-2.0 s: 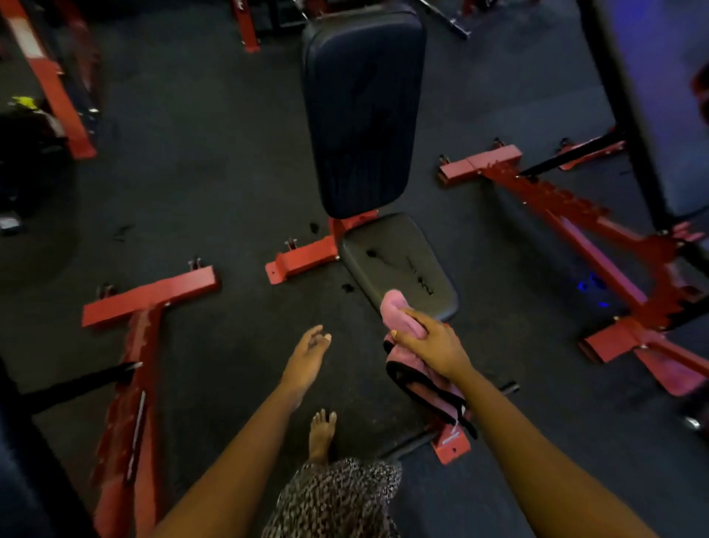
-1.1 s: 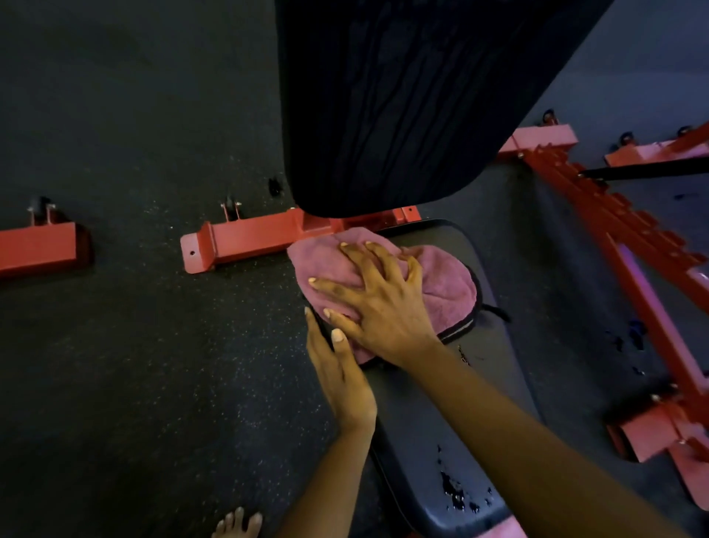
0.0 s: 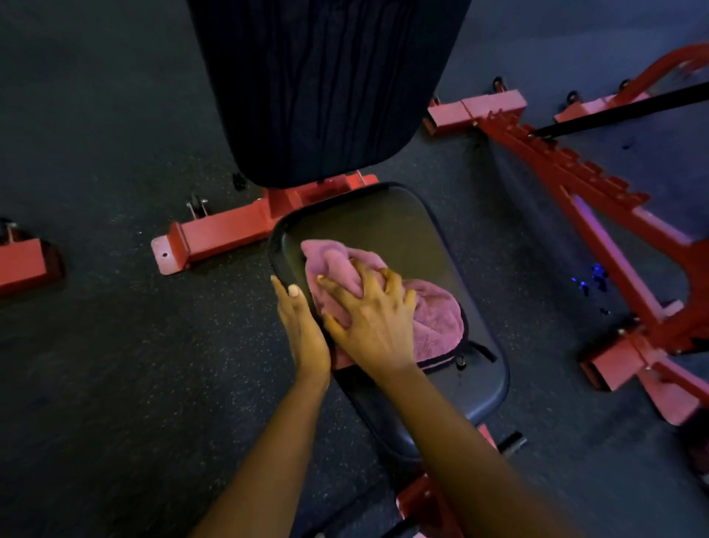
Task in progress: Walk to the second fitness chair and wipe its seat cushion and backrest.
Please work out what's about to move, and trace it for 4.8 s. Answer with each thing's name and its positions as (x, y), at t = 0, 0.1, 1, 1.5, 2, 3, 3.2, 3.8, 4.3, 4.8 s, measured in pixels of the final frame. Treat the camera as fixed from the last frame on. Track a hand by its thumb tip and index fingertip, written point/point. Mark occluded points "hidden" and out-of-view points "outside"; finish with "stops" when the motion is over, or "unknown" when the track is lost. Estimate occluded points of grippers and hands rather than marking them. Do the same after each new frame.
pink cloth with black trim: (382, 305) (372, 339) (472, 383) (499, 427) (469, 242) (513, 391) (475, 447) (443, 518) (405, 394) (320, 261)
left hand: (288, 324)/(276, 310) (287, 322)/(278, 307) (399, 324)/(385, 286) (453, 319)/(433, 277) (440, 316)/(419, 279) (444, 316)/(433, 273) (427, 355)/(418, 310) (370, 393)/(355, 357) (274, 373)/(332, 366) (256, 289)/(300, 288)
right hand: (365, 284)/(330, 325) (340, 320)/(325, 336) (415, 366)/(440, 329) (472, 412)/(490, 380) (457, 223)/(455, 197) (497, 375)/(522, 355) (461, 423)/(504, 408) (402, 516)/(431, 455) (353, 438)/(341, 402) (274, 281)/(274, 262)

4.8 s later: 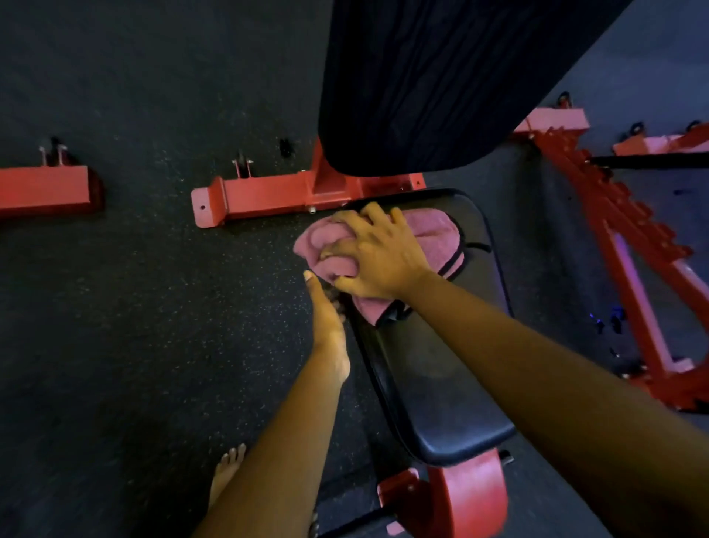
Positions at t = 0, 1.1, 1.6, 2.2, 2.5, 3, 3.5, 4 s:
pink cloth with black trim: (379, 257) (488, 255) (487, 476) (571, 171) (551, 81) (602, 59) hidden hidden
left hand: (313, 272)/(349, 277) (353, 250)/(325, 259) (246, 389)/(235, 361) outside outside outside unknown
right hand: (333, 268)/(332, 248) (457, 235)/(466, 209) (476, 463)/(477, 383) (574, 136)/(622, 47) (534, 89)/outside (638, 21)/outside unknown

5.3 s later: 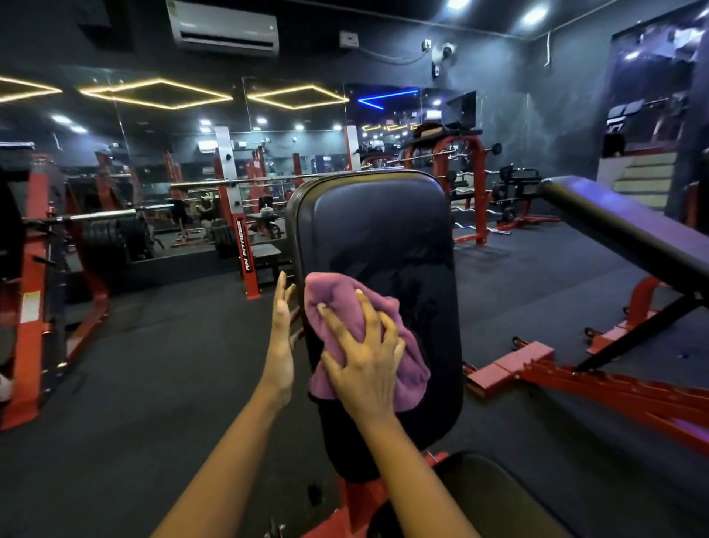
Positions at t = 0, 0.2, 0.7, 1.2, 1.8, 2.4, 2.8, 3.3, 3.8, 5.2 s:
pink cloth with black trim: (363, 342) (398, 319) (458, 314) (359, 431) (468, 394) (373, 477) (415, 384) (395, 156) (411, 175) hidden
left hand: (294, 295)/(291, 272) (324, 316)/(302, 285) (330, 318)/(300, 289) (333, 323)/(298, 293) (361, 384)/(308, 356) (356, 381)/(306, 354) (355, 374)/(341, 324) (369, 276)/(363, 242) (371, 276)/(369, 233) unknown
right hand: (327, 347)/(329, 302) (372, 319)/(377, 278) (449, 302)/(468, 278) (329, 438)/(336, 386) (455, 374)/(464, 344) (338, 483)/(347, 437) (403, 389)/(398, 342) (356, 168)/(335, 138) (378, 166)/(370, 157) unknown

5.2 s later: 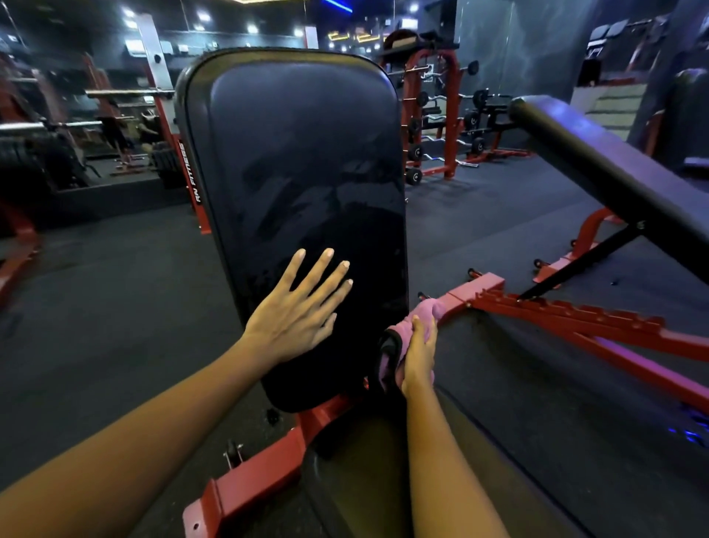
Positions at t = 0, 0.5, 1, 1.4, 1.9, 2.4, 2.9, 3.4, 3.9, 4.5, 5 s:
pink cloth with black trim: hidden hidden (281, 393) (263, 124) (290, 271) (337, 407) (375, 419) (388, 426) (429, 453) (428, 457) outside

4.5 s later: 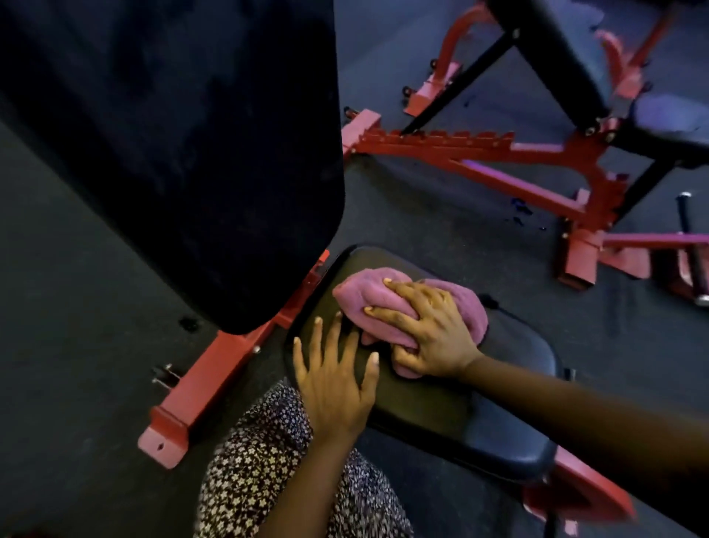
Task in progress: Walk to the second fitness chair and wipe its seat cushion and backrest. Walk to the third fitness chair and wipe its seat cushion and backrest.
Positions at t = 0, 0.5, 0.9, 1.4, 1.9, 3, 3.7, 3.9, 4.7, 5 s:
pink cloth with black trim: (408, 316) outside hidden hidden hidden outside outside outside outside outside
left hand: (371, 348)/(357, 343) outside/(339, 505) outside unknown
right hand: (389, 345)/(370, 299) outside/(556, 468) unknown

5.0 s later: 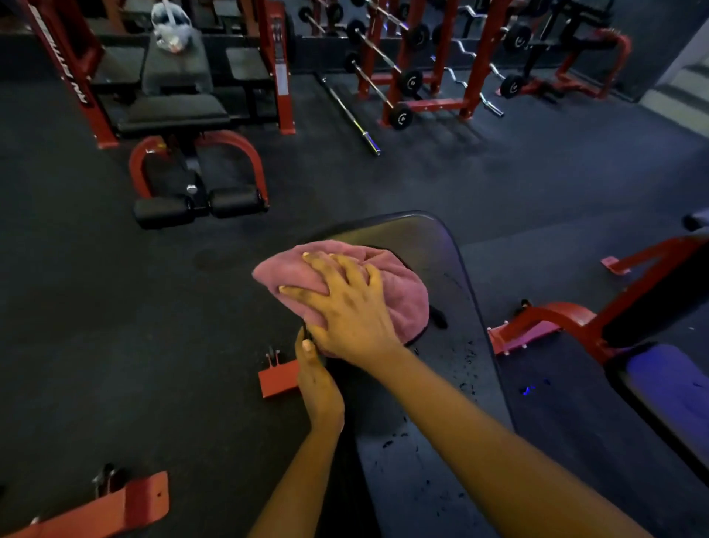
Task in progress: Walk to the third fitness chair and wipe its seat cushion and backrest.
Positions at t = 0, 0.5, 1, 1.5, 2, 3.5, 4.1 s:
pink cloth with black trim: (346, 294) (444, 248) (381, 380) (460, 372) (489, 366) outside outside
left hand: (309, 334)/(309, 320) (309, 339)/(300, 324) (312, 333)/(327, 328) (392, 373)/(390, 323) (404, 375)/(413, 331) (431, 507)/(453, 467) outside
right hand: (313, 317)/(295, 275) (420, 238)/(425, 206) (340, 383)/(346, 335) (425, 349)/(443, 319) (460, 347)/(481, 319) outside/(503, 535) outside

